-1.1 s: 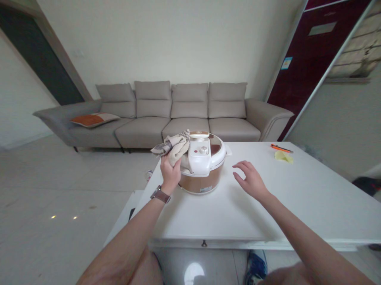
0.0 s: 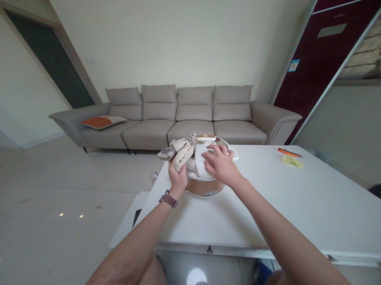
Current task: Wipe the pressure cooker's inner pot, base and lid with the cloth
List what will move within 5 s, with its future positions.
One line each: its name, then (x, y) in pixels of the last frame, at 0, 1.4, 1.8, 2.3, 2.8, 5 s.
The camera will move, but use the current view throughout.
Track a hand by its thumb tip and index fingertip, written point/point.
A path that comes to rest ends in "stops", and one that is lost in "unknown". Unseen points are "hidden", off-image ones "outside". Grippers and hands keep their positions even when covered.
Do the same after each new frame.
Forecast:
beige patterned cloth: (180, 150) (175, 151) (182, 157) (181, 162) (184, 169) hidden
left hand: (184, 161)/(181, 153) (177, 158)/(175, 150) (192, 172)/(190, 161) (191, 180)/(189, 180) (194, 186)/(192, 183) unknown
right hand: (206, 162)/(203, 158) (229, 170)/(223, 157) (236, 175)/(230, 166) (233, 177)/(227, 169) (237, 178)/(232, 171) (234, 180)/(229, 174)

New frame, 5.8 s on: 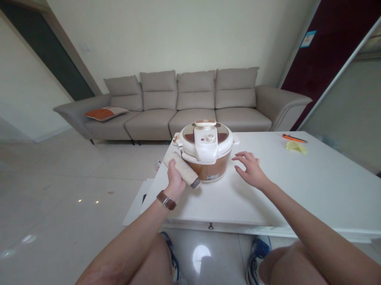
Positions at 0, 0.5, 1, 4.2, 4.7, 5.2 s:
beige patterned cloth: (182, 168) (188, 145) (180, 144) (240, 190) (249, 140) (236, 142)
left hand: (175, 160)/(180, 159) (203, 164)/(199, 151) (191, 154)/(188, 144) (206, 171)/(210, 176) (186, 163)/(187, 163) (177, 162)/(178, 161)
right hand: (236, 166)/(232, 161) (239, 167)/(235, 163) (238, 167)/(235, 163) (254, 176)/(241, 175) (246, 149)/(242, 145) (236, 150)/(234, 144)

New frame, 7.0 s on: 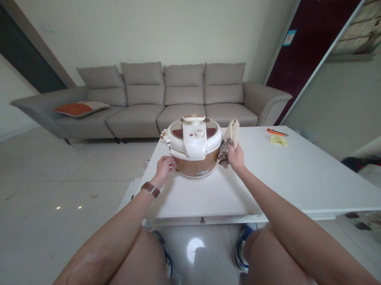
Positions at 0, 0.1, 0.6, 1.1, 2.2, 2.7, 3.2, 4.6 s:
beige patterned cloth: (229, 140) (230, 142) (227, 148) (222, 160) (213, 172) (206, 174) (203, 179) (218, 145)
right hand: (229, 144)/(228, 138) (230, 145)/(229, 141) (229, 145)/(228, 143) (223, 156)/(222, 153) (216, 165)/(217, 161) (207, 172)/(206, 165) (210, 170)/(210, 166) (219, 161)/(214, 145)

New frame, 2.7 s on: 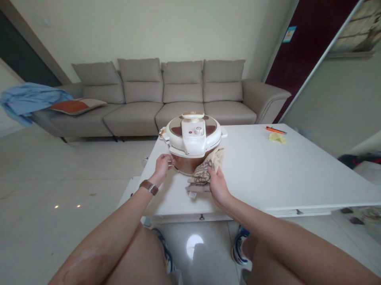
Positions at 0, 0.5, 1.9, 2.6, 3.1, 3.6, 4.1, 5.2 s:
beige patterned cloth: (205, 172) (201, 176) (217, 142) (232, 137) (221, 135) (192, 119) (203, 120) (190, 120)
right hand: (206, 169)/(205, 163) (209, 168)/(209, 163) (218, 159)/(213, 143) (230, 146)/(227, 138) (223, 140)/(221, 136) (197, 129)/(193, 126) (211, 122)/(207, 122) (196, 135)/(191, 132)

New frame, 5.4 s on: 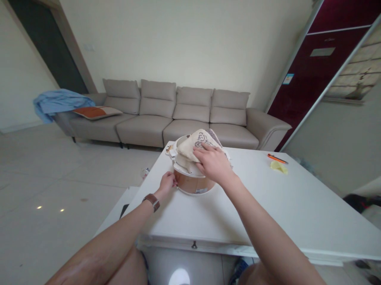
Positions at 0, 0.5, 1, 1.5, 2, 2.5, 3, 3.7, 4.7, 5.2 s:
beige patterned cloth: (199, 146) (196, 162) (195, 165) (212, 158) (212, 162) (225, 176) (214, 190) (201, 189) (224, 176) (220, 171)
right hand: (197, 162)/(193, 158) (204, 185)/(191, 176) (203, 188)/(191, 180) (222, 179)/(214, 166) (220, 184)/(212, 172) (228, 173)/(227, 171) (215, 187)/(218, 180) (211, 185)/(207, 180) (228, 173)/(231, 168) (217, 181)/(217, 179)

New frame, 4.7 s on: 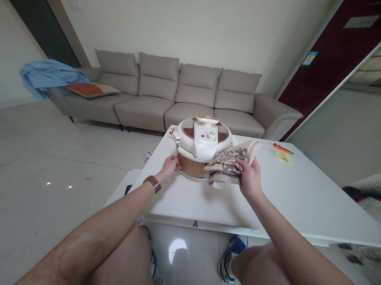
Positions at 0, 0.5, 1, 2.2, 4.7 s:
beige patterned cloth: (231, 162) (227, 157) (242, 148) (233, 141) (199, 151)
right hand: (237, 159)/(239, 154) (223, 167)/(223, 165) (239, 160)/(235, 158) (238, 155)/(233, 141) (204, 170)/(191, 170)

